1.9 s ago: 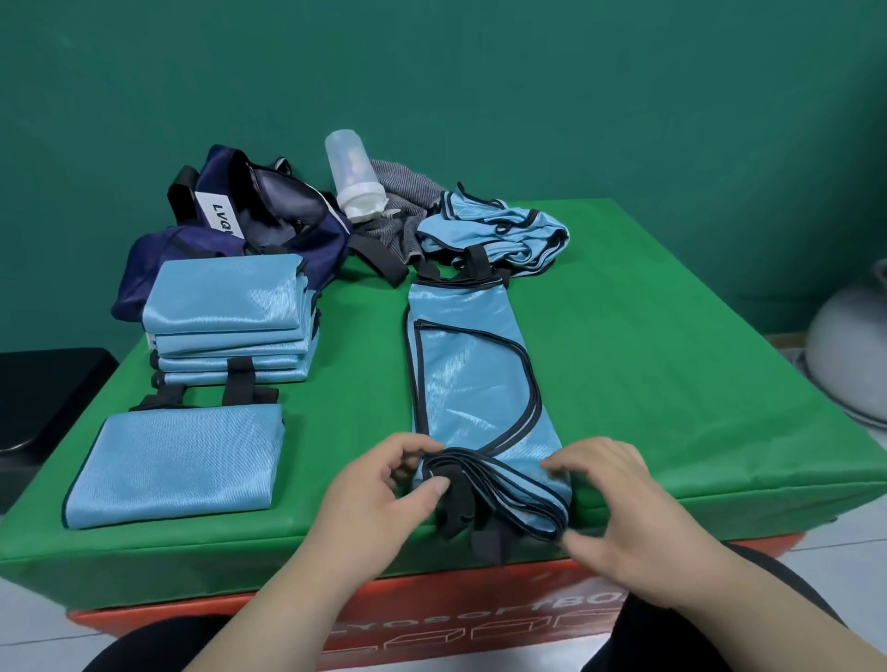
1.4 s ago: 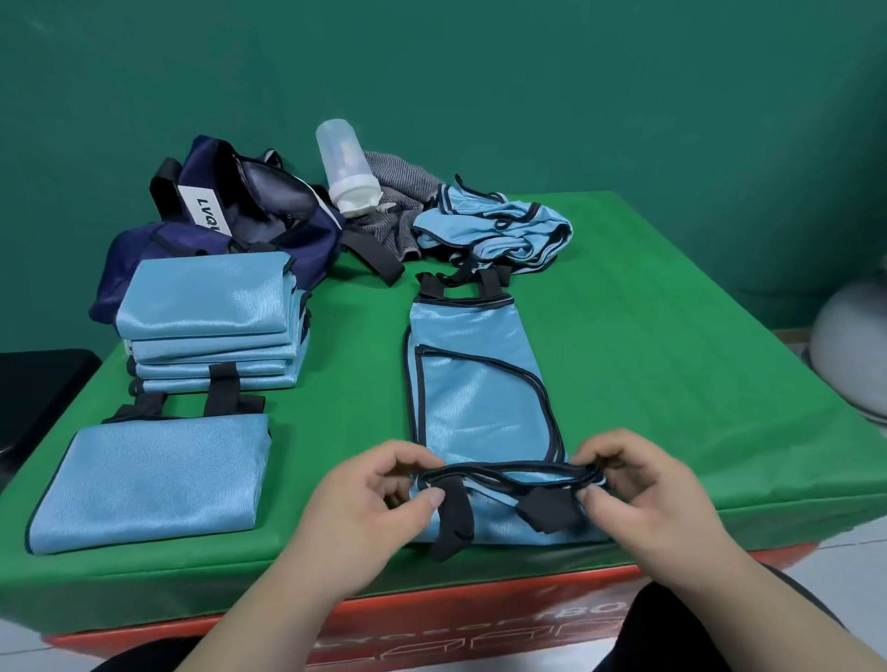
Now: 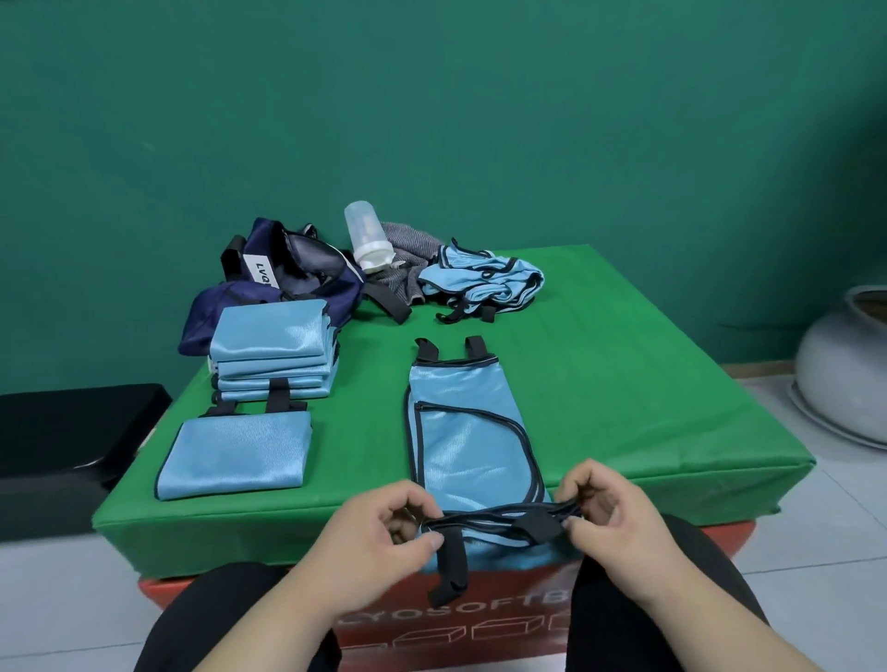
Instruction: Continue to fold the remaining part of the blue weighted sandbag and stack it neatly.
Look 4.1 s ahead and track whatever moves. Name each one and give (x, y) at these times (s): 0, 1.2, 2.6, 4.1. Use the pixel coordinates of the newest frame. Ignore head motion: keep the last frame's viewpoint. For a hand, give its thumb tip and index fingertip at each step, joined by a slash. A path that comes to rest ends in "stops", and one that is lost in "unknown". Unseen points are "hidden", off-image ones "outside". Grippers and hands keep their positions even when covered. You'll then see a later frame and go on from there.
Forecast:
light blue fabric bib with black trim and straps: (474, 464) (468, 402) (461, 416) (450, 385)
left hand: (440, 541)/(440, 517) (441, 380)/(438, 388) (462, 436)/(448, 372) (422, 428)/(427, 426)
right hand: (565, 531)/(563, 508) (492, 360)/(493, 361) (465, 404)/(455, 370) (496, 409)/(488, 401)

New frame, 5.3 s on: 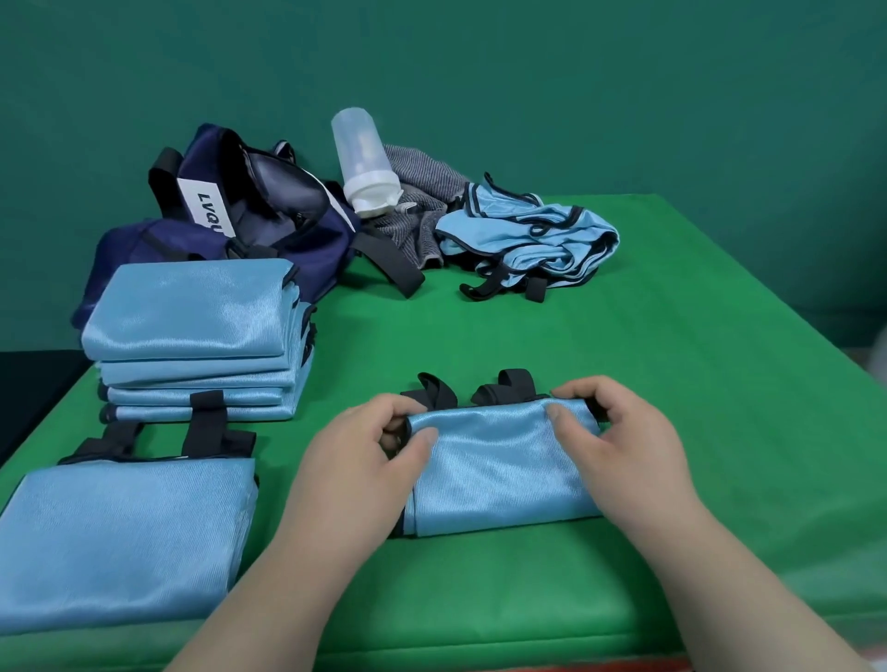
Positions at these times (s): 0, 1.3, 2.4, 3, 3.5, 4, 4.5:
light blue fabric bib with black trim and straps: (496, 466) (500, 502) (126, 506) (151, 505) (157, 506) (114, 514) (114, 514)
left hand: (432, 424)/(430, 421) (439, 461)/(438, 437) (19, 462)/(20, 449) (101, 505)/(116, 422) (93, 523)/(84, 427) (297, 511)/(283, 416) (491, 377)/(478, 317)
right hand: (549, 407)/(553, 407) (547, 447)/(557, 432) (196, 455)/(195, 460) (107, 540)/(167, 426) (138, 535)/(177, 426) (370, 459)/(389, 375) (565, 332)/(563, 289)

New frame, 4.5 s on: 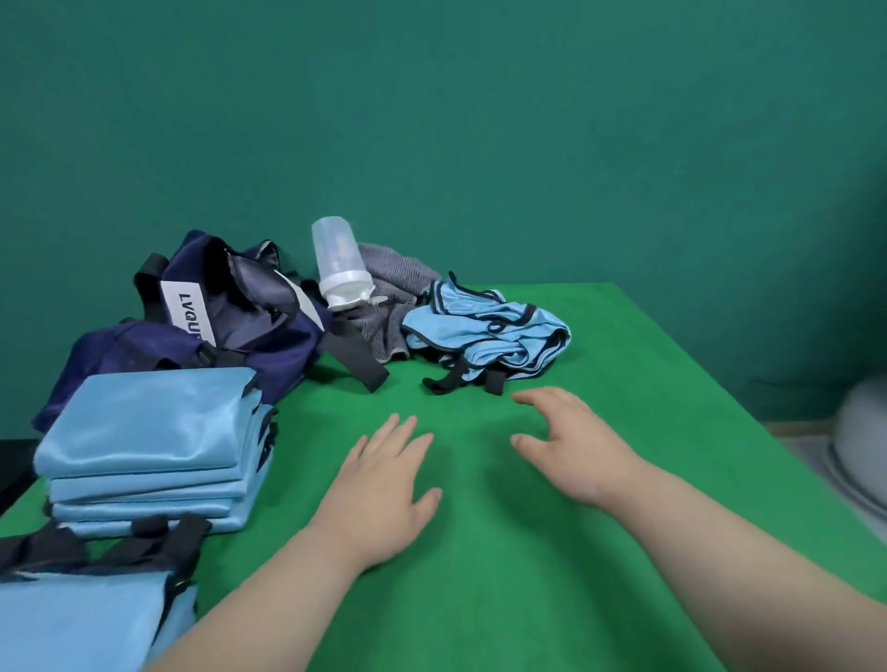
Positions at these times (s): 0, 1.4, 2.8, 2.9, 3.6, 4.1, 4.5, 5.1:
light blue fabric bib with black trim and straps: (482, 330) (561, 324) outside hidden hidden hidden hidden hidden
left hand: (443, 480)/(433, 418) (506, 357)/(482, 295) unknown
right hand: (513, 435)/(512, 391) (598, 202)/(599, 204) unknown

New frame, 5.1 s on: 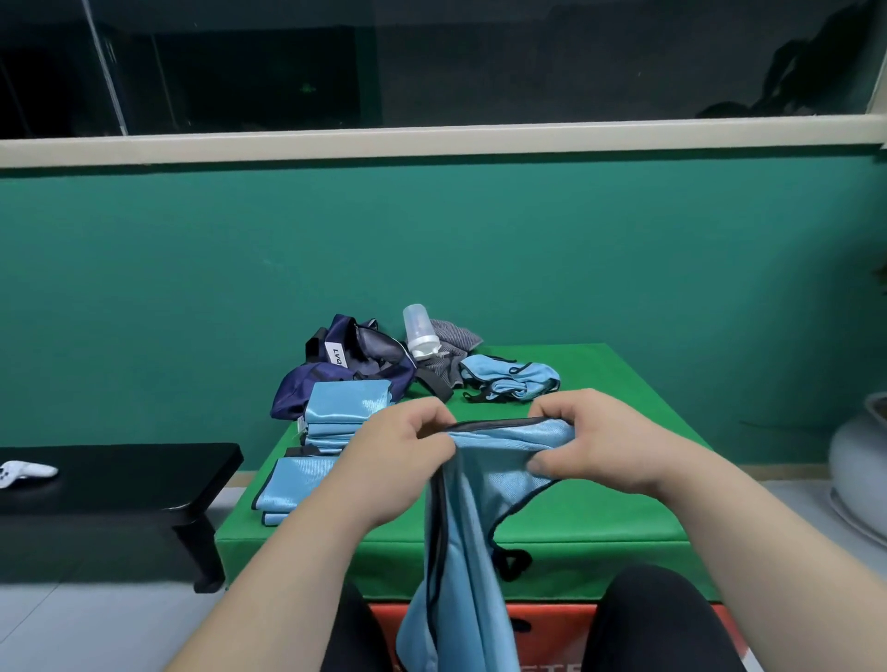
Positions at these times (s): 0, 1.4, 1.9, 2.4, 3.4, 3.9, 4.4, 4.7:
light blue fabric bib with black trim and straps: (471, 540) (425, 533) (430, 561) (486, 609) (407, 566) (415, 573) (446, 579) (499, 610)
left hand: (444, 441)/(452, 445) (367, 419)/(383, 403) (318, 409)/(328, 406) (465, 528)/(463, 486) (336, 428)/(356, 429) (313, 428)/(332, 431) (342, 485)/(356, 473) (475, 512)/(489, 460)
right hand: (530, 468)/(537, 451) (441, 505)/(456, 490) (472, 526)/(476, 517) (472, 510)/(459, 500) (437, 544)/(414, 494) (456, 560)/(461, 535) (503, 506)/(514, 498) (492, 511)/(488, 503)

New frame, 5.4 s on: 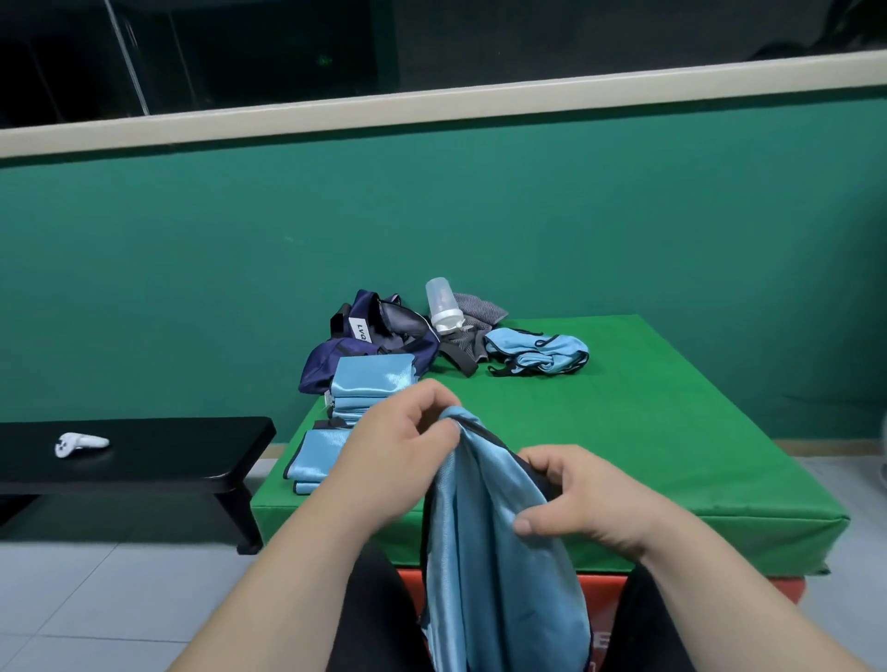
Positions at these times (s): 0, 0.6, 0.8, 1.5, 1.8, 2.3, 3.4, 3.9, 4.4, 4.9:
light blue fabric bib with black trim and straps: (499, 561) (484, 544) (487, 553) (497, 541) (540, 560) (531, 567) (516, 595) (507, 606) (495, 611) (512, 619)
left hand: (456, 424)/(465, 425) (376, 440)/(393, 445) (373, 450)/(386, 451) (377, 479)/(388, 481) (521, 467)/(514, 434) (513, 484)/(501, 477) (504, 516)/(487, 518) (491, 512)/(477, 513) (474, 527)/(479, 493) (498, 520)/(493, 523)
right hand: (510, 536)/(502, 501) (533, 511)/(535, 484) (555, 518)/(543, 487) (584, 456)/(565, 435) (538, 466)/(500, 439) (534, 484)/(496, 434) (520, 515)/(524, 497) (519, 532)/(511, 505) (507, 534)/(503, 511) (508, 532)/(515, 511)

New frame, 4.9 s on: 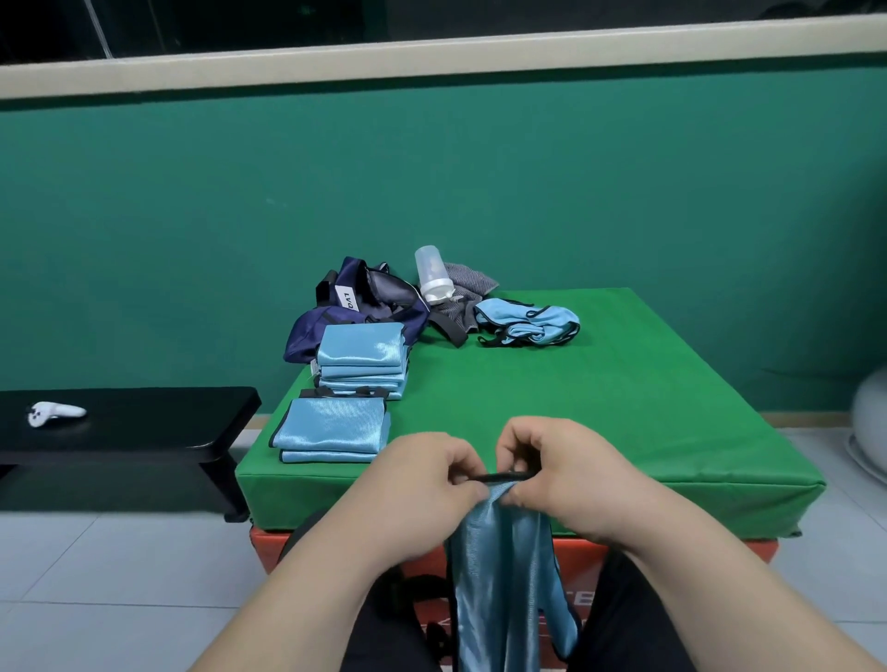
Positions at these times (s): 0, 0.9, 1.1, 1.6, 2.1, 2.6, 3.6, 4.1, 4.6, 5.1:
light blue fabric bib with black trim and straps: (504, 582) (459, 545) (463, 535) (492, 512) (492, 517) (488, 524) (483, 486) (459, 454) (478, 471) (497, 529)
left hand: (492, 485)/(486, 489) (355, 389)/(377, 391) (341, 381)/(362, 386) (310, 365)/(342, 365) (307, 392)/(330, 394) (295, 395)/(325, 396) (341, 351)/(342, 361) (312, 292)/(319, 302) (319, 340)/(323, 356) (431, 416)/(424, 416)
right hand: (501, 497)/(509, 477) (507, 503)/(500, 483) (539, 485)/(531, 470) (604, 459)/(596, 446) (573, 463)/(605, 443) (562, 500)/(578, 461) (570, 429)/(598, 414) (607, 446)/(598, 440) (613, 416)/(607, 411) (569, 439)/(577, 426)

